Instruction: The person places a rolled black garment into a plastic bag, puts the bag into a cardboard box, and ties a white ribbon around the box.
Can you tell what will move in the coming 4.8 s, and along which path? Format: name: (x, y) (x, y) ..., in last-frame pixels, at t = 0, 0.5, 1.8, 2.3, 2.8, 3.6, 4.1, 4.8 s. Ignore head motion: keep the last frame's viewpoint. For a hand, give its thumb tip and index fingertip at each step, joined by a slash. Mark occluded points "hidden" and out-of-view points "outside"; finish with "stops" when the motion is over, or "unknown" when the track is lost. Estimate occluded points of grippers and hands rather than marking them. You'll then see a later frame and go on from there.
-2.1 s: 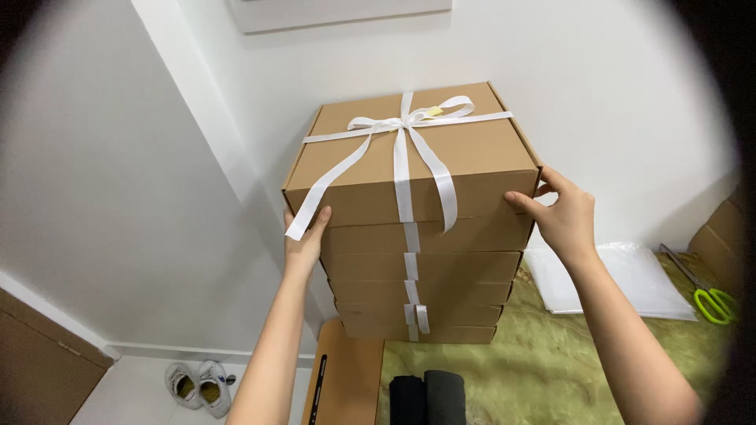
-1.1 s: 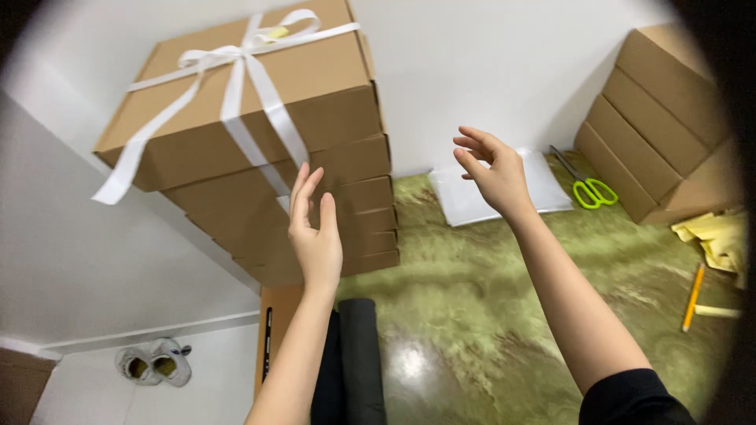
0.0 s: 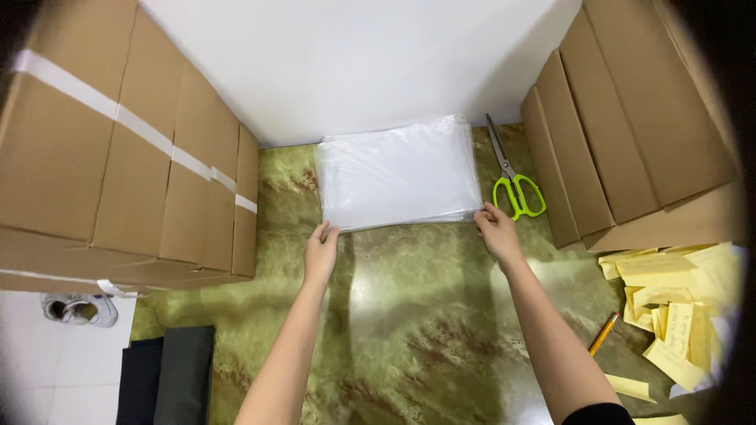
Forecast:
clear plastic zip bag: (399, 176) (393, 181) (412, 261) (437, 320) (434, 324) (426, 334) (417, 362) (409, 384)
left hand: (338, 227)/(327, 221) (322, 228)/(309, 223) (271, 250)/(268, 230) (354, 315)/(330, 294) (418, 320)/(428, 289) (372, 374)/(364, 340) (352, 411)/(348, 375) outside
right hand: (475, 215)/(484, 204) (473, 202)/(479, 209) (550, 216)/(548, 218) (515, 282)/(518, 282) (433, 309)/(429, 281) (486, 326)/(498, 299) outside/(363, 405) outside

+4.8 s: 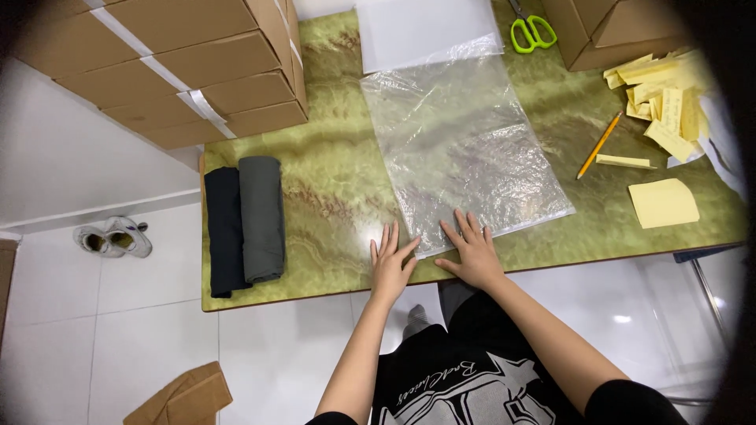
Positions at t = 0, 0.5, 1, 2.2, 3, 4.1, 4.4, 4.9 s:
clear plastic zip bag: (458, 153) (452, 128) (450, 124) (442, 130) (440, 128) (441, 91) (438, 129) (473, 134)
left hand: (416, 260)/(421, 239) (415, 230)/(420, 225) (405, 222)/(405, 221) (397, 228)/(387, 211) (398, 196)/(398, 193) (403, 170)/(402, 170) (408, 200)/(405, 202) (408, 205)/(404, 204)
right hand: (435, 264)/(440, 222) (430, 229)/(433, 191) (412, 224)/(416, 221) (530, 198)/(537, 192) (450, 200)/(444, 196) (406, 106)/(438, 35) (430, 165)/(453, 107) (406, 128)/(461, 51)

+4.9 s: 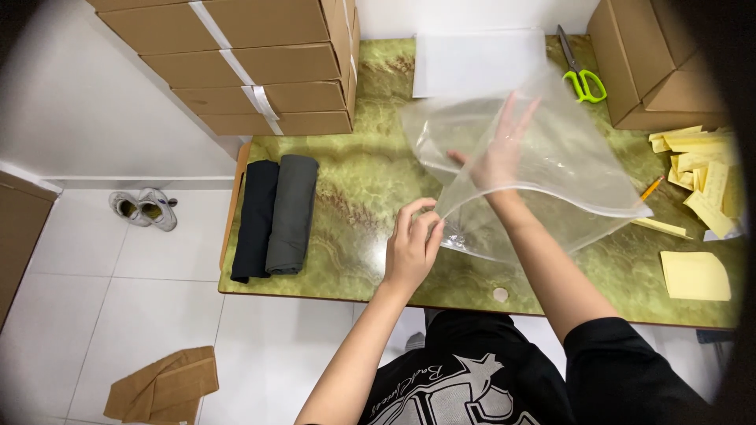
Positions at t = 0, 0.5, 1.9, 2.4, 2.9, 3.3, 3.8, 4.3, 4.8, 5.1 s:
clear plastic zip bag: (520, 165) (463, 164) (468, 161) (468, 161) (468, 161) (468, 159) (472, 155) (497, 148) (501, 166) (493, 170)
rolled dark gray garment: (292, 214) (292, 214) (519, 179) (500, 216) (527, 218) (512, 229) (498, 245) (511, 232) (495, 185) (493, 190)
left hand: (441, 223)/(437, 222) (405, 218)/(397, 216) (524, 189)/(498, 171) (502, 235)/(480, 206) (438, 251)/(439, 237) (435, 248)/(435, 243) (431, 220)/(440, 213) (447, 240)/(488, 211) (464, 262)/(500, 251) (440, 222)/(416, 214)
right hand: (447, 151)/(516, 88) (471, 194)/(484, 168) (523, 179)/(498, 184) (489, 208)/(498, 210) (506, 218)/(524, 197) (505, 240)/(512, 207) (493, 263)/(484, 231) (506, 210)/(513, 217) (485, 177)/(521, 197) (485, 197)/(549, 191)

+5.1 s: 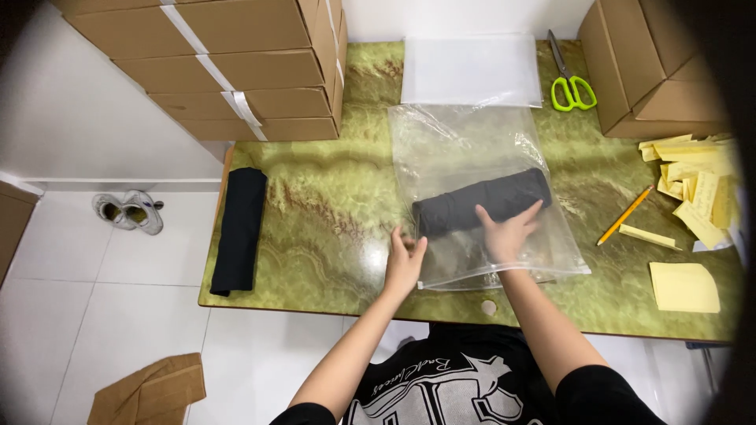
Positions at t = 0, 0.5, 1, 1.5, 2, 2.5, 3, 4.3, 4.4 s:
clear plastic zip bag: (478, 191) (478, 185) (455, 161) (436, 143) (445, 162) (452, 195) (439, 224) stops
rolled dark gray garment: (482, 202) (482, 199) (454, 149) (429, 99) (428, 97) (440, 119) (432, 148) stops
left hand: (427, 236)/(404, 226) (429, 238)/(432, 245) (430, 237)/(427, 243) (414, 238)/(412, 246) (399, 244)/(401, 248) (388, 261)/(374, 253) (379, 291)/(351, 248) (400, 213)/(390, 186) (395, 216)/(383, 189)
right hand: (474, 208)/(539, 203) (465, 248)/(468, 219) (444, 193)/(443, 172) (423, 138)/(420, 120) (467, 174)/(492, 146) (479, 291)/(481, 249) (481, 222)/(477, 216) (474, 201)/(473, 179) (483, 205)/(487, 183)

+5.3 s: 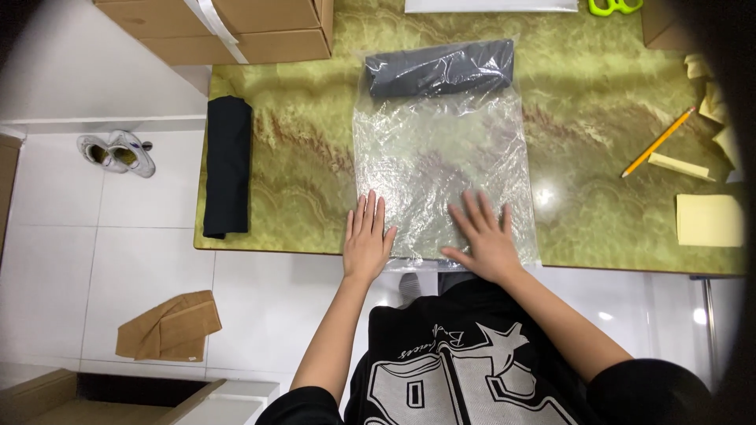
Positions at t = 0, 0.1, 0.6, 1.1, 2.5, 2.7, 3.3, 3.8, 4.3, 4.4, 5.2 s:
clear plastic zip bag: (443, 153) (443, 153) (441, 156) (437, 146) (443, 137) (453, 134) (451, 156) (454, 144) (450, 15) (448, 33) (452, 154)
rolled dark gray garment: (439, 70) (439, 70) (439, 70) (439, 70) (439, 70) (436, 65) (438, 66) (436, 66) (432, 21) (434, 27) (445, 121)
left hand: (396, 228)/(382, 199) (395, 228)/(381, 199) (462, 236)/(451, 208) (516, 197)/(518, 186) (434, 220)/(430, 224) (389, 232)/(381, 242) (365, 173)/(355, 163) (357, 130)/(358, 136) outside (339, 16)/(347, 34) (355, 168)/(357, 180)
right hand: (438, 251)/(448, 204) (442, 259)/(443, 217) (545, 241)/(530, 237) (523, 193)/(524, 189) (567, 126)/(559, 132) (591, 124)/(583, 131) (545, 140)/(542, 140) (545, 119)/(548, 128) outside (569, 32)/(570, 39) (540, 177)/(548, 171)

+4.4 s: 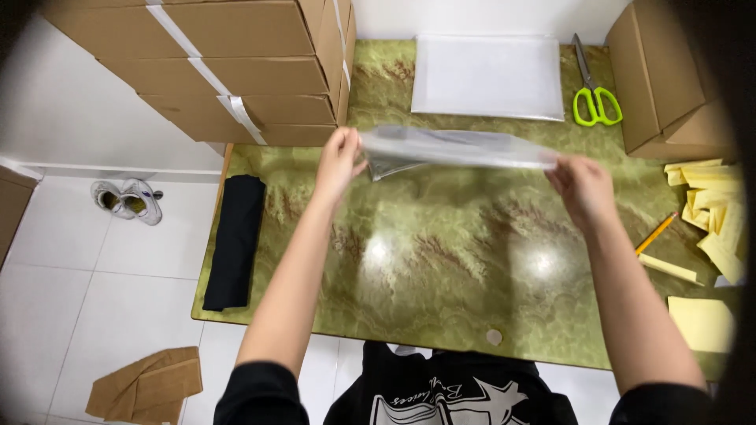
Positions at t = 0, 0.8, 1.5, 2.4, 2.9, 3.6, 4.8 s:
clear plastic zip bag: (451, 150) (452, 247) (455, 244) (461, 254) stops
rolled dark gray garment: (439, 146) (447, 218) (450, 211) (465, 225) stops
left hand: (356, 132)/(362, 145) (359, 255)/(360, 264) (384, 205)/(376, 200) (380, 229)/(376, 219) (503, 201)/(514, 194) (650, 151)/(658, 142) (540, 166)/(532, 150)
right hand: (558, 157)/(560, 163) (537, 276)/(545, 270) (500, 208)/(518, 203) (555, 254)/(569, 244) (724, 220)/(734, 207) outside (727, 77)/(695, 96)

